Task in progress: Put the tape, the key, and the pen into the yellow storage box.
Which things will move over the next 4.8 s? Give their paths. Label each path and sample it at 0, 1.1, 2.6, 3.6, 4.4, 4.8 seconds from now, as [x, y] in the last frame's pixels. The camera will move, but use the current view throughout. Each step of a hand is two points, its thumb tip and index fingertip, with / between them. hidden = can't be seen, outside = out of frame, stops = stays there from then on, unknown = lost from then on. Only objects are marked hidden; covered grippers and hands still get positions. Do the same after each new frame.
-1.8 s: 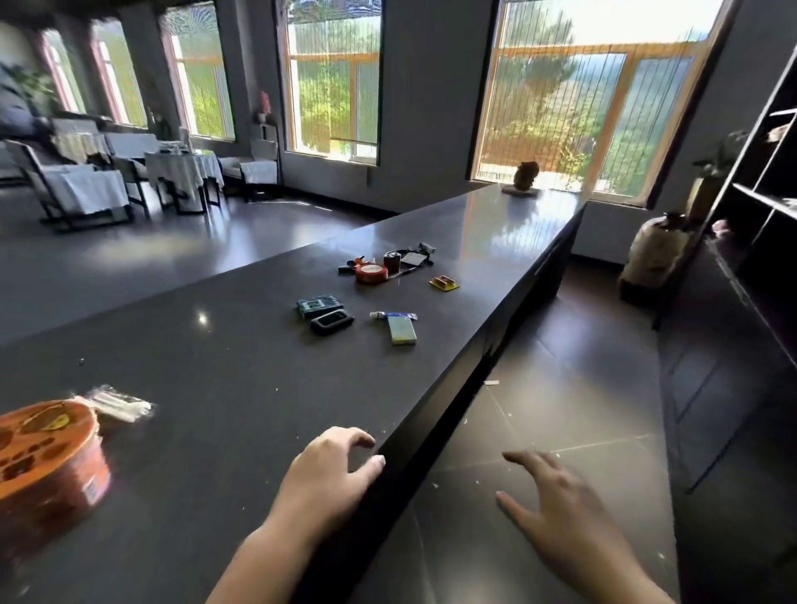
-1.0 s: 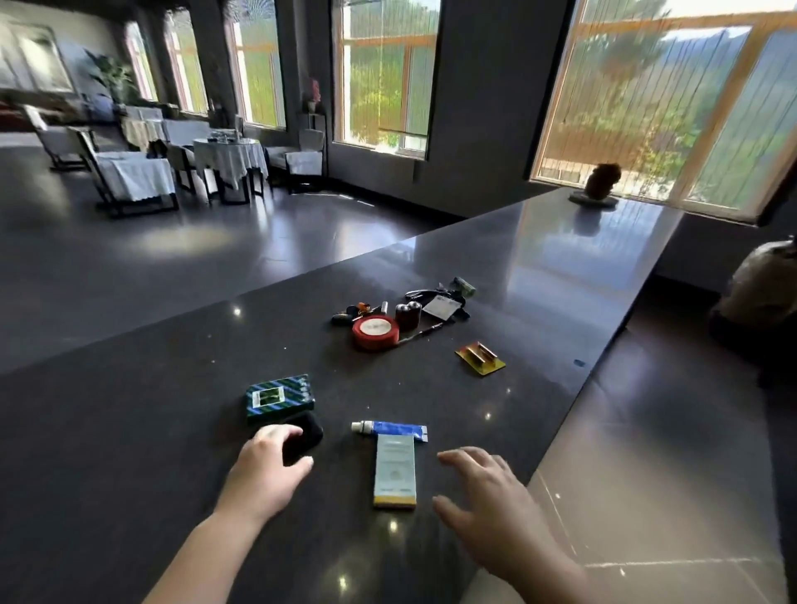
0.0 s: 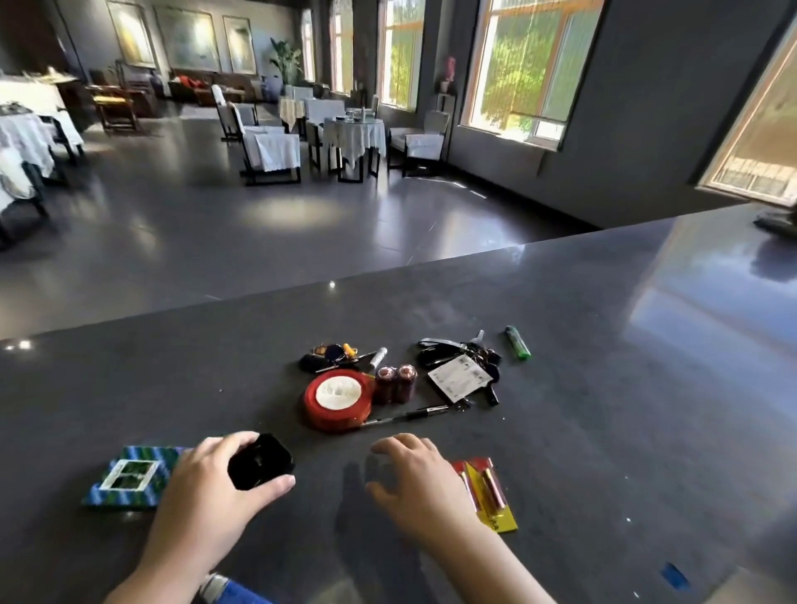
small rounded dark gray power bank: [257, 463] [296, 483] [296, 542] hidden hidden hidden
yellow and red battery pack: [484, 494] [484, 494] [438, 531] hidden hidden hidden
battery pack with white barcode back: [460, 377] [454, 388] [455, 489] hidden hidden hidden
left hand: [288, 486]/[261, 444] [324, 504]/[296, 459] [327, 561]/[298, 498] unknown
right hand: [368, 473]/[369, 439] [462, 395]/[455, 385] [421, 506]/[475, 455] unknown

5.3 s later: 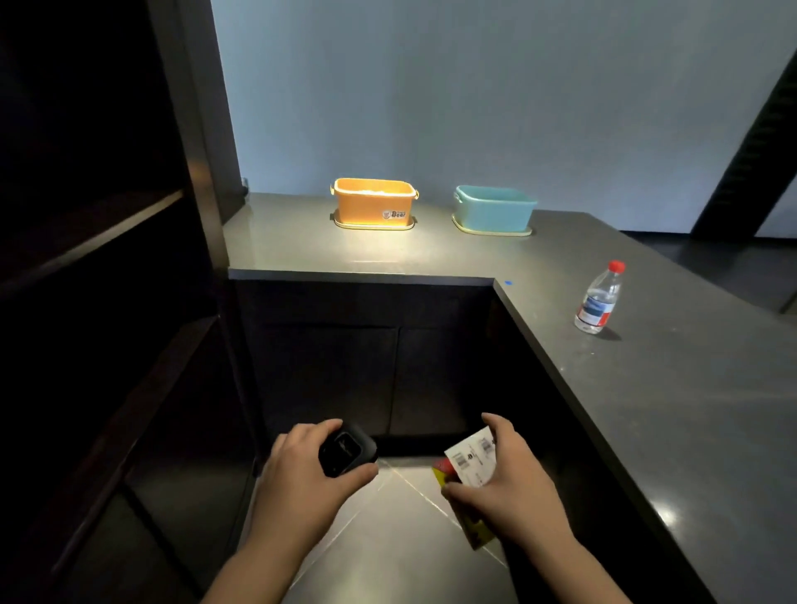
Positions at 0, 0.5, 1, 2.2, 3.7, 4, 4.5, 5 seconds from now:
small rounded dark gray power bank: [345, 451] [386, 316] [374, 261] [377, 244] stops
yellow and red battery pack: [463, 508] [453, 341] [424, 272] [404, 245] hidden [405, 238] [405, 245] [398, 208]
battery pack with white barcode back: [473, 456] [459, 300] [425, 242] [408, 224] [384, 205] [384, 177] stops
left hand: [377, 462]/[344, 412] [406, 315]/[384, 293] [391, 257]/[373, 246] [388, 238]/[377, 229] [387, 241]/[382, 235] [385, 237]/[377, 231] stops
right hand: [440, 485]/[482, 405] [440, 326]/[467, 288] [413, 262]/[431, 238] [399, 233]/[410, 229] [385, 207]/[383, 210] [404, 182]/[401, 175] [397, 242]/[406, 237] [391, 205]/[395, 200]

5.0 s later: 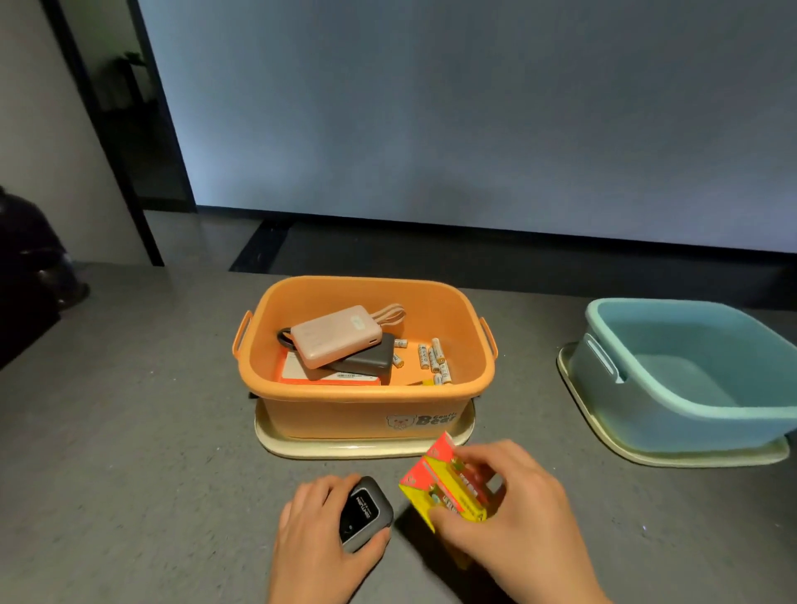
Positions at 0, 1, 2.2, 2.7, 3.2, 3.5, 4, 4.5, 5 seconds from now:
pink power bank with strap: [336, 336] [336, 336] [355, 321] [356, 338] [342, 335] [348, 335] [351, 329] [337, 325] [337, 325]
flat black power bank: [364, 359] [364, 359] [366, 358] [366, 367] [352, 362] [354, 360] [354, 354] [346, 353] [346, 353]
small rounded dark gray power bank: [361, 514] [349, 447] [344, 388] [344, 388] [344, 388] [344, 388] [344, 388] [344, 388] hidden
yellow and red battery pack: [448, 491] [414, 374] [415, 365] [413, 366] [414, 366] [412, 364] [412, 363] [416, 363] [447, 379]
left hand: [394, 536]/[368, 475] [388, 466]/[362, 397] [361, 351]/[360, 293] [364, 374]/[361, 318] [350, 369]/[343, 315] [333, 389]/[377, 309] [339, 373]/[382, 302] [333, 351]/[337, 331] [411, 505]/[418, 481]
right hand: [425, 520]/[439, 456] [420, 353]/[415, 364] [418, 349]/[416, 370] [420, 350]/[417, 369] [420, 349]/[419, 374] [419, 350]/[421, 375] [418, 350]/[418, 376] [421, 351]/[419, 374] [507, 502]/[504, 428]

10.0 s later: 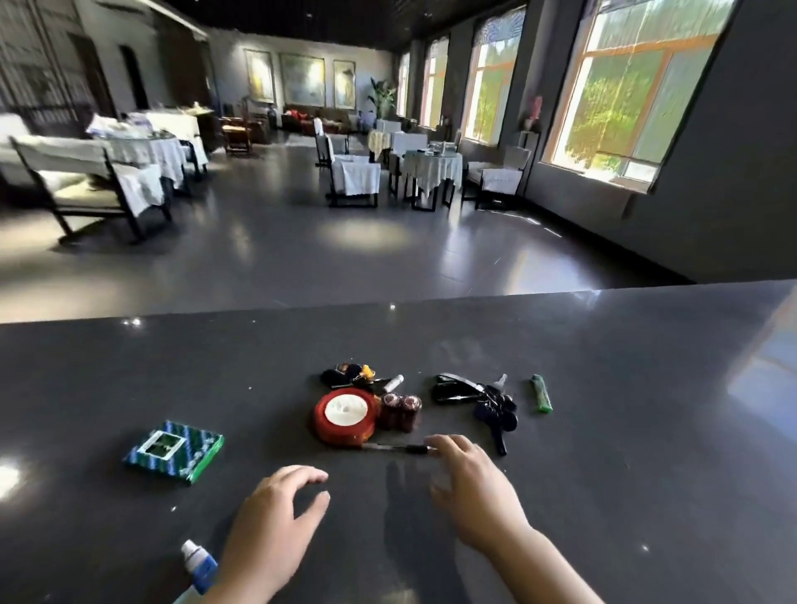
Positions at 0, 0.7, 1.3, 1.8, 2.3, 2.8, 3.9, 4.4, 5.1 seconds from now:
pair of large dark red batteries: [400, 412] [401, 406] [343, 480] [341, 480] [327, 529] outside hidden hidden hidden
red tape roll with white center: [345, 415] [345, 415] [345, 415] [337, 414] [409, 457] [281, 552] hidden hidden hidden
left hand: [328, 496]/[333, 480] [359, 486]/[349, 443] [332, 512]/[331, 480] [357, 494]/[341, 466] [356, 548]/[326, 538] outside unknown
right hand: [428, 472]/[422, 428] [391, 418]/[399, 396] [370, 449]/[350, 427] [317, 443]/[354, 380] [397, 502]/[418, 409] outside/[277, 482] unknown

